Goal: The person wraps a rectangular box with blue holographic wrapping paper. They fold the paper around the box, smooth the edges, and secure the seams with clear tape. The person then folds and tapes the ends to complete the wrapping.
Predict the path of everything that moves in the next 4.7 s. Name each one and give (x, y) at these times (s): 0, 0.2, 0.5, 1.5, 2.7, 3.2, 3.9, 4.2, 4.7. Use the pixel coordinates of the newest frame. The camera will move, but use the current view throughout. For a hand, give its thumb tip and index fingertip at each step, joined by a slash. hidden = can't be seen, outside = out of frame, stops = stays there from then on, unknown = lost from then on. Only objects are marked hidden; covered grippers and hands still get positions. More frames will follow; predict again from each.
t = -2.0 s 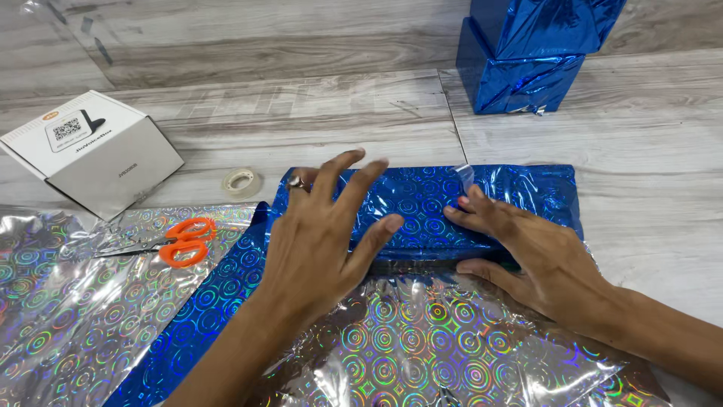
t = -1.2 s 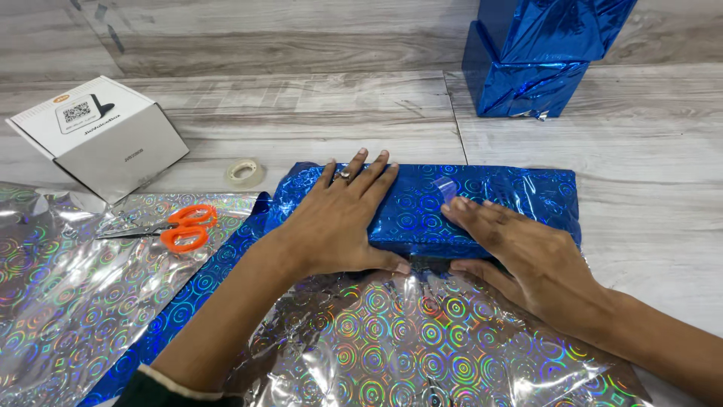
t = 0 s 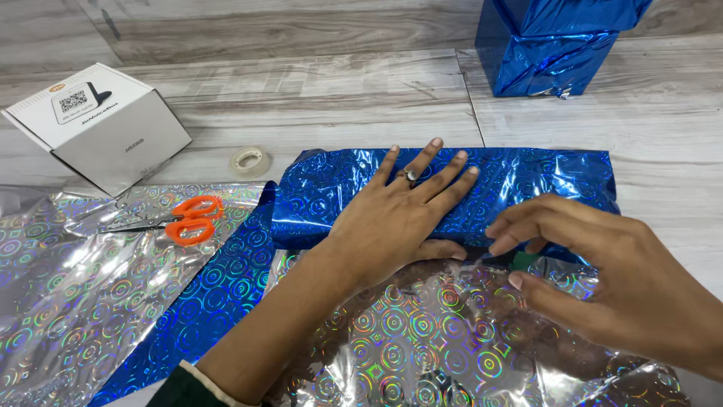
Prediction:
box in blue holographic wrapping paper: (445, 203) (447, 200) (447, 197) (451, 197) (447, 193) (441, 199) (442, 189) (437, 196) (435, 187)
left hand: (464, 262)/(471, 170) (459, 264)/(474, 166) (447, 284)/(471, 162) (460, 264)/(477, 174) (459, 247)/(481, 170) (447, 297)/(463, 159) (403, 246)/(367, 162) (401, 188)/(369, 150) (506, 389)/(524, 302)
right hand: (515, 279)/(501, 250) (497, 275)/(481, 245) (499, 268)/(479, 244) (483, 264)/(475, 237) (475, 237)/(510, 175) (504, 215)/(528, 167) (520, 256)/(504, 140) (491, 252)/(451, 136) (484, 241)/(444, 131)

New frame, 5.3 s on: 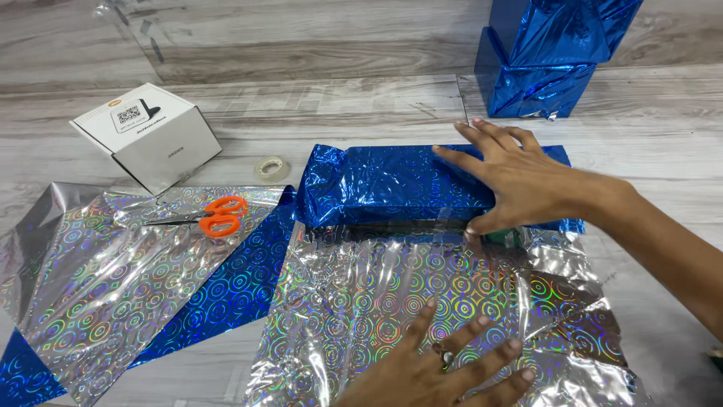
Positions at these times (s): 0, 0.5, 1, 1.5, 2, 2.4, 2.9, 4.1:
box in blue holographic wrapping paper: (436, 192) (441, 193) (438, 199) (438, 199) (438, 199) (456, 210) (447, 185) (453, 192)
left hand: outside/(534, 383) (449, 394)/(447, 366) (404, 395)/(410, 355) outside outside (370, 308)/(357, 235) (364, 142)/(357, 144) (371, 144)/(362, 141)
right hand: (474, 239)/(431, 152) (426, 245)/(407, 194) (525, 287)/(504, 263) outside/(536, 391) outside (582, 165)/(582, 156) (502, 109)/(514, 111) (500, 137)/(507, 131)

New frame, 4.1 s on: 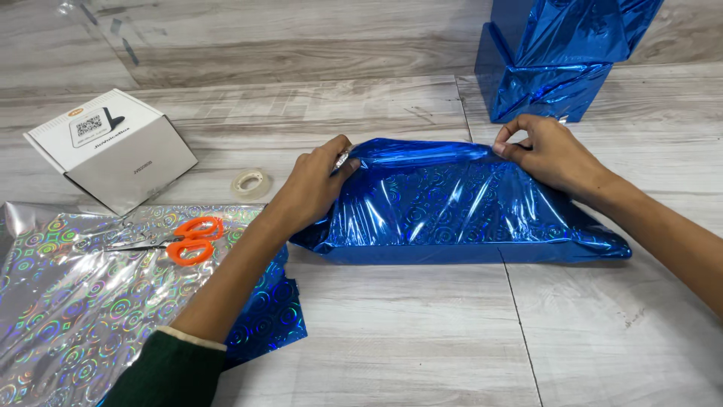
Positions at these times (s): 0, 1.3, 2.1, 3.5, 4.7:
box in blue holographic wrapping paper: (447, 206) (476, 184) (492, 272) (477, 283) (488, 284)
left hand: (357, 162)/(347, 158) (363, 154)/(356, 146) (333, 297)/(329, 290) (451, 357)/(448, 342) (327, 362)/(332, 348)
right hand: (497, 150)/(504, 143) (463, 268)/(454, 207) (510, 304)/(536, 295) (524, 327)/(492, 267) (483, 360)/(488, 342)

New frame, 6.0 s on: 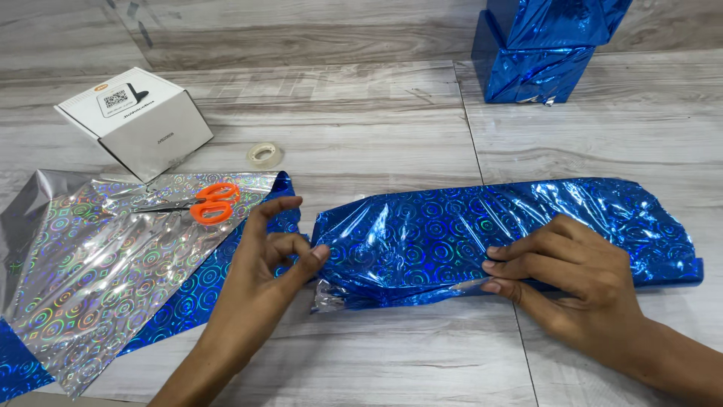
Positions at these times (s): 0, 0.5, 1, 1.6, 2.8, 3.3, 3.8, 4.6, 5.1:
box in blue holographic wrapping paper: (491, 242) (493, 243) (485, 241) (465, 241) hidden hidden (446, 248) (598, 246) (597, 248)
piece of clear tape: hidden hidden hidden hidden outside hidden hidden (605, 282) (609, 284)
left hand: (321, 262)/(299, 218) (311, 226)/(286, 173) (476, 292)/(469, 246) (457, 284)/(459, 260) unknown
right hand: (492, 287)/(497, 274) (491, 288)/(495, 275) (490, 287)/(493, 272) (592, 291)/(594, 267) outside outside outside (632, 308)/(623, 284) (617, 361)/(615, 309)

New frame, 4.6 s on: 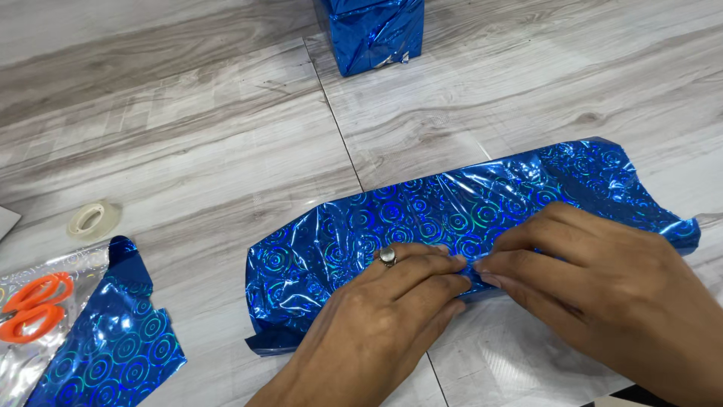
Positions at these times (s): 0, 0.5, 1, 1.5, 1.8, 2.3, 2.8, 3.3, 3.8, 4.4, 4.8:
box in blue holographic wrapping paper: (458, 235) (458, 236) (457, 234) (399, 241) (359, 238) (335, 221) (336, 212) (335, 216) (336, 230) stops
left hand: (455, 315)/(458, 288) (454, 315)/(456, 291) (429, 308)/(463, 295) (307, 246)/(328, 220) (312, 363)/(311, 284) (281, 300)/(303, 268) (309, 305)/(289, 223) (276, 325)/(304, 312) outside/(315, 400) (302, 377)/(323, 352) (308, 353)/(316, 331)
right hand: (503, 290)/(489, 268) (504, 347)/(488, 296) (547, 339)/(509, 311) (637, 232)/(618, 198) (493, 325)/(439, 245) (449, 236)/(411, 235) (384, 286)/(374, 219) (437, 269)/(397, 275) (477, 312)/(462, 315) (412, 359)/(361, 362) (438, 358)/(372, 369)

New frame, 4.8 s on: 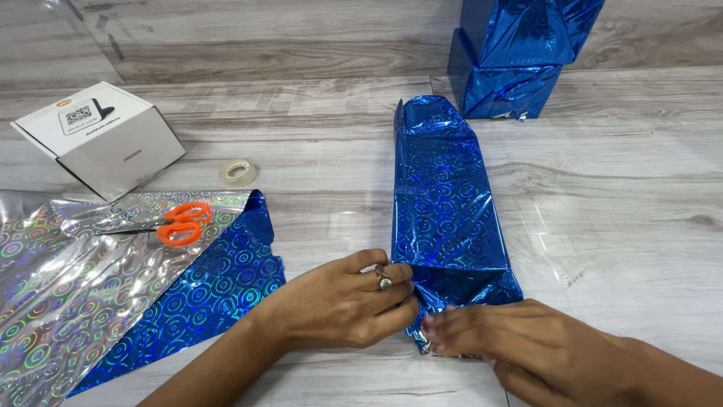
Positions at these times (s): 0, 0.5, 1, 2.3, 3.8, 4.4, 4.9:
box in blue holographic wrapping paper: (446, 219) (444, 219) (445, 220) (448, 204) (505, 144) (539, 142) (523, 158)
left hand: (392, 316)/(403, 301) (416, 303)/(417, 296) (444, 289)/(468, 303) (382, 274)/(404, 266) (507, 69)/(464, 18) (541, 62)/outside (559, 61)/outside
right hand: (506, 359)/(449, 345) (515, 307)/(484, 299) (508, 316)/(480, 312) (507, 290)/(466, 274) (554, 88)/(537, 63) (625, 40)/outside (588, 82)/outside

